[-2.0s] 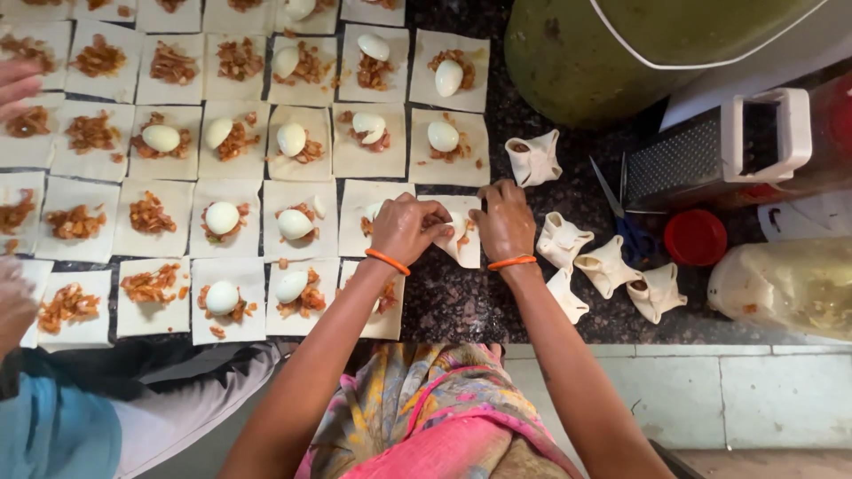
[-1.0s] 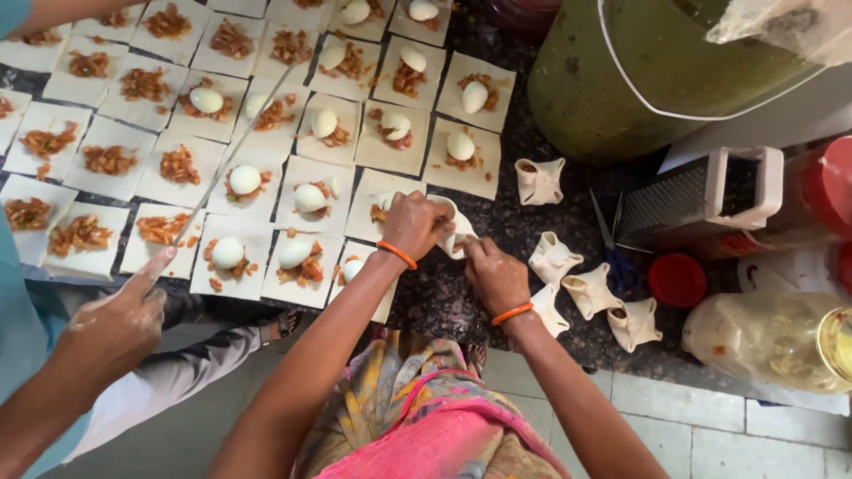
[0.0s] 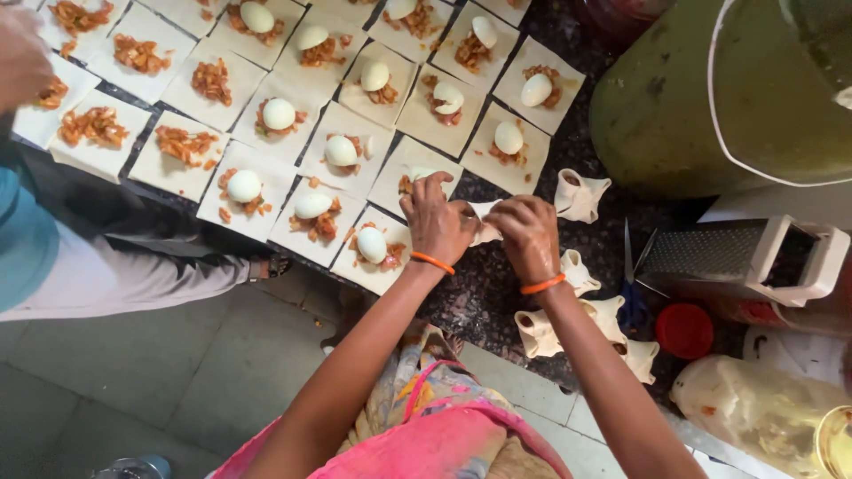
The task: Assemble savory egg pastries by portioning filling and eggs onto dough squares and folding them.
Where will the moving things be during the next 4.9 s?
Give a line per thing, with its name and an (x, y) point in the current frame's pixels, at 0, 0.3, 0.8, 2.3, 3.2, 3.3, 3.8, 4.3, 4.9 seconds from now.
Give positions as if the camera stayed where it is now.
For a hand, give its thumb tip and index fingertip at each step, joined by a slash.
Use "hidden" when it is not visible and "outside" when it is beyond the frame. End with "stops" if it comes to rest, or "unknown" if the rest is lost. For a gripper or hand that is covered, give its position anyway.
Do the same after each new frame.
egg pastry dough square: (485, 221) (485, 223) (533, 239) stops
egg pastry dough square: (373, 249) (373, 249) (373, 249) (376, 236) (383, 249) (383, 250) (386, 256) (474, 266) (470, 256)
left hand: (476, 222)/(468, 214) (481, 222)/(472, 214) (439, 260)/(409, 240) (385, 228)/(377, 229) (383, 260)/(380, 250) (383, 259)/(378, 248) (385, 254)/(378, 247) (462, 259)/(445, 242) (374, 212)/(366, 186)
right hand: (495, 228)/(485, 221) (530, 261)/(501, 243) (515, 282)/(498, 263) (379, 258)/(386, 242) (408, 227)/(416, 220) (403, 225)/(415, 218) (413, 278)/(393, 256) (517, 278)/(499, 256) (443, 179)/(459, 175)

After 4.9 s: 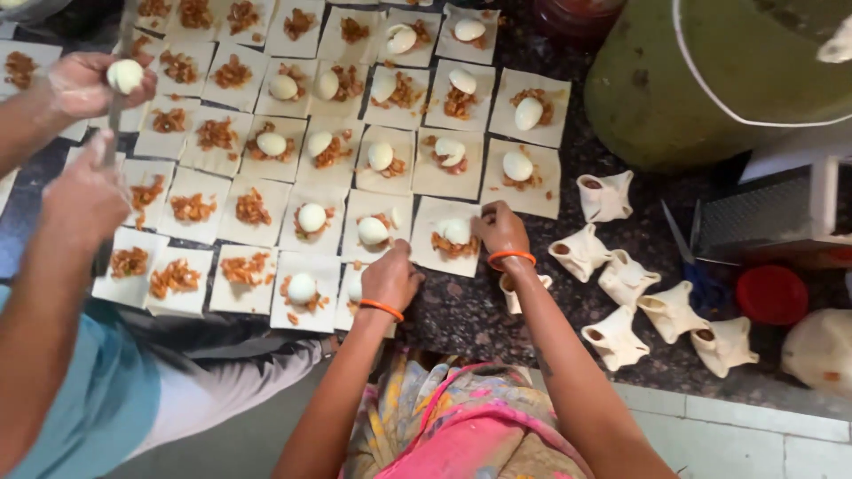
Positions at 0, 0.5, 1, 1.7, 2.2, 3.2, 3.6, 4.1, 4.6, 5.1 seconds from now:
egg pastry dough square: (447, 236) (452, 217) (452, 212) (464, 221) (462, 232) (468, 244) (470, 276) stops
left hand: (422, 270)/(407, 249) (431, 250)/(430, 239) (456, 207)/(451, 206) (458, 217)/(454, 214) (465, 235)/(461, 229) (463, 250)/(452, 246) (476, 228)/(458, 212) (491, 185)/(494, 181) (520, 166)/(512, 170) (519, 171)/(514, 166)
right hand: (474, 218)/(487, 209) (471, 200)/(478, 190) (470, 220)/(466, 207) (483, 238)/(494, 231) (459, 198)/(469, 188) (523, 253)/(492, 240) (556, 186)/(550, 161) (549, 169)/(559, 161) (521, 190)/(527, 170) (544, 197)/(556, 187)

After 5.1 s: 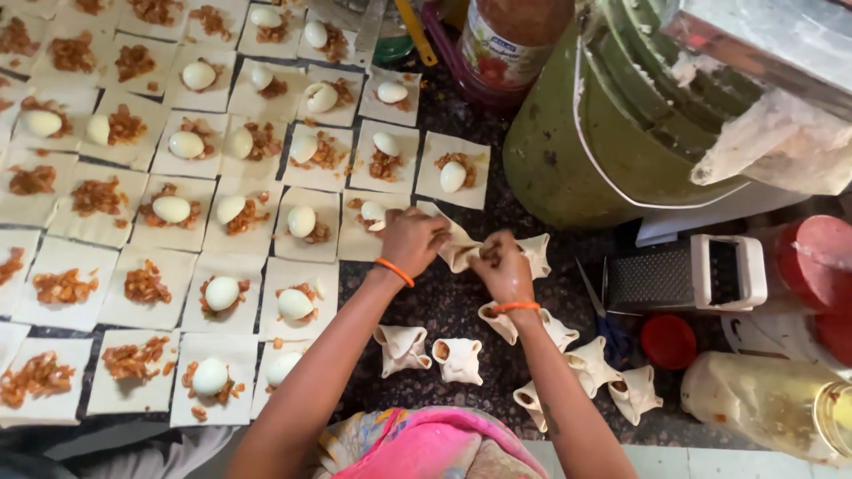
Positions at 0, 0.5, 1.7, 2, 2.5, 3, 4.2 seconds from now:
egg pastry dough square: (455, 243) (453, 241) (470, 276) stops
left hand: (448, 235)/(443, 229) (454, 247)/(451, 239) (449, 218)/(420, 205) (431, 198)/(427, 182) (458, 169)/(457, 163) (456, 168)/(449, 174) (466, 192)/(458, 180)
right hand: (473, 261)/(484, 251) (457, 214)/(458, 204) (485, 183)/(481, 154) (477, 165)/(480, 145) (470, 162)/(471, 157) (486, 201)/(493, 182) (474, 176)/(467, 169)

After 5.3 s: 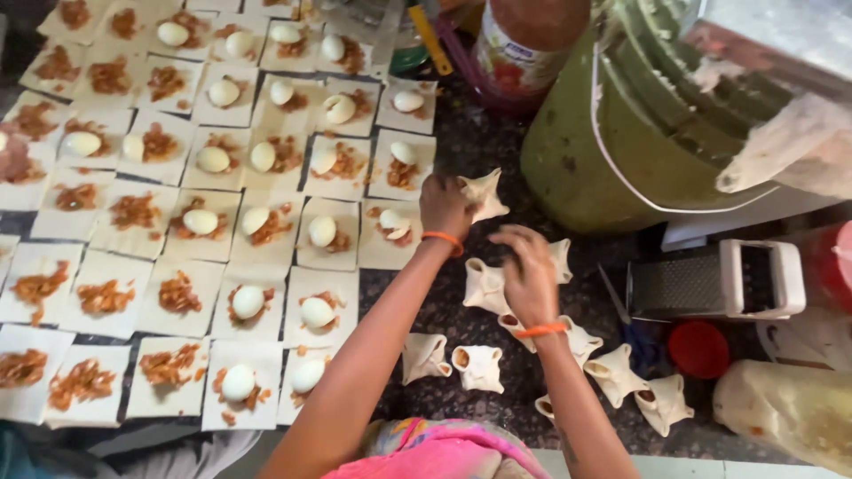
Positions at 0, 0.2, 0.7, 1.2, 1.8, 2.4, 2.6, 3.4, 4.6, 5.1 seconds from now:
egg pastry dough square: (391, 232) (391, 232) (393, 233) (409, 229) (410, 222) (416, 228) (412, 224) (421, 242) (448, 274) (448, 274)
left hand: (471, 207)/(457, 196) (412, 257)/(386, 248) (381, 270)/(362, 248) (383, 264)/(386, 249) (412, 216)/(404, 218) (414, 228)/(410, 225) (414, 233)/(411, 225) (421, 247)/(409, 238) (363, 343)/(333, 332) (308, 411)/(277, 405)
right hand: (511, 260)/(495, 238) (442, 239)/(438, 217) (427, 215)/(436, 208) (427, 207)/(441, 206) (425, 229)/(425, 219) (440, 241)/(449, 232) (444, 232)/(438, 218) (447, 243)/(422, 236) (430, 316)/(432, 275) (371, 368)/(363, 332)

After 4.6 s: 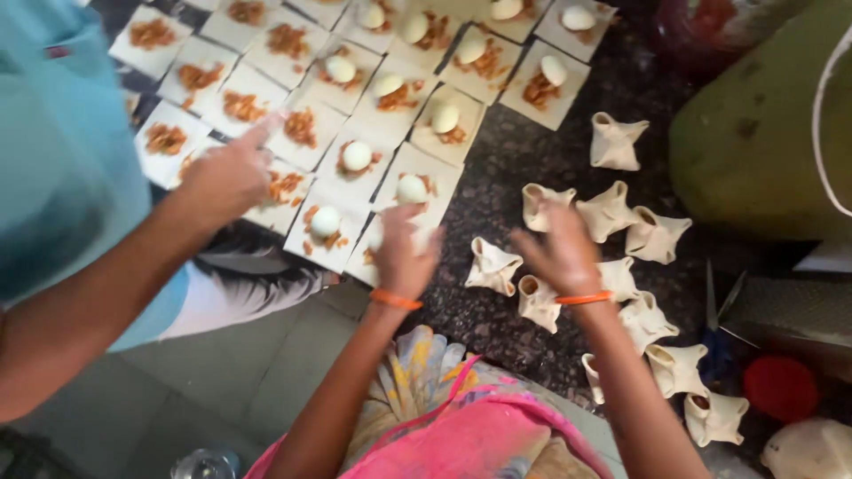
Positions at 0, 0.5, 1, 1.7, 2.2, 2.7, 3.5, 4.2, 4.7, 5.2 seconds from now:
egg pastry dough square: (377, 250) (377, 250) (377, 250) (377, 250) (377, 250) (392, 253) (411, 272) (442, 284) (445, 286) (445, 278)
left hand: (445, 235)/(423, 213) (371, 276)/(349, 259) (369, 286)/(351, 259) (365, 275)/(346, 254) (381, 291)/(366, 263) (367, 258)/(353, 243) (386, 284)/(378, 271) (438, 271)/(438, 265) (448, 267)/(442, 260) (444, 292)/(440, 283)
right hand: (516, 236)/(537, 197) (439, 263)/(446, 228) (541, 323)/(557, 288) (423, 243)/(444, 233) (452, 252)/(457, 247) (421, 242)/(434, 239) (445, 258)/(449, 245) (463, 281)/(470, 270) (458, 319)/(464, 298) (459, 265)/(466, 251)

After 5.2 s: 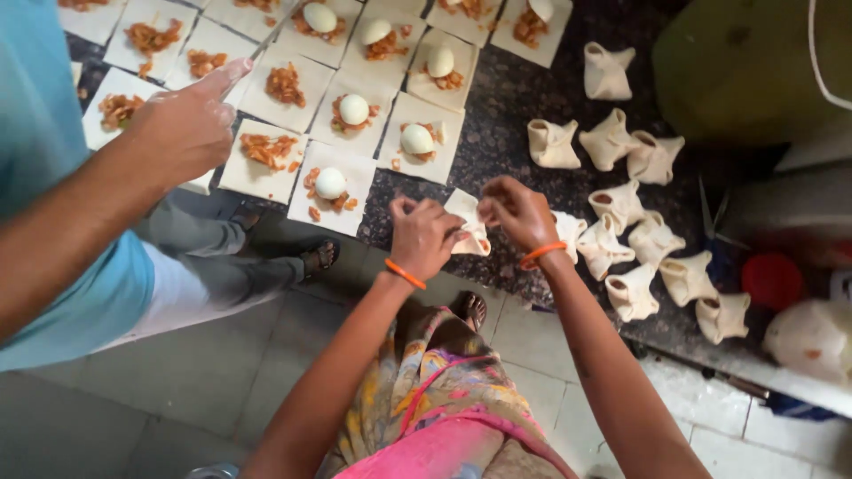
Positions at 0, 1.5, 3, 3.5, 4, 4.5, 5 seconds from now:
egg pastry dough square: (466, 224) (530, 182) stops
egg pastry dough square: (421, 138) (421, 138) (425, 145) (426, 138) (424, 137) (437, 168) (430, 160)
left hand: (466, 239)/(460, 231) (473, 201)/(455, 182) (420, 141)/(408, 139) (421, 133)/(412, 130) (421, 134)/(415, 132) (436, 169)/(435, 160) (430, 173)/(419, 165)
right hand: (475, 212)/(479, 197) (576, 183)/(559, 160) (444, 176)/(449, 147) (432, 183)/(456, 157) (441, 157)/(452, 156) (427, 121)/(434, 109) (432, 159)/(429, 134)

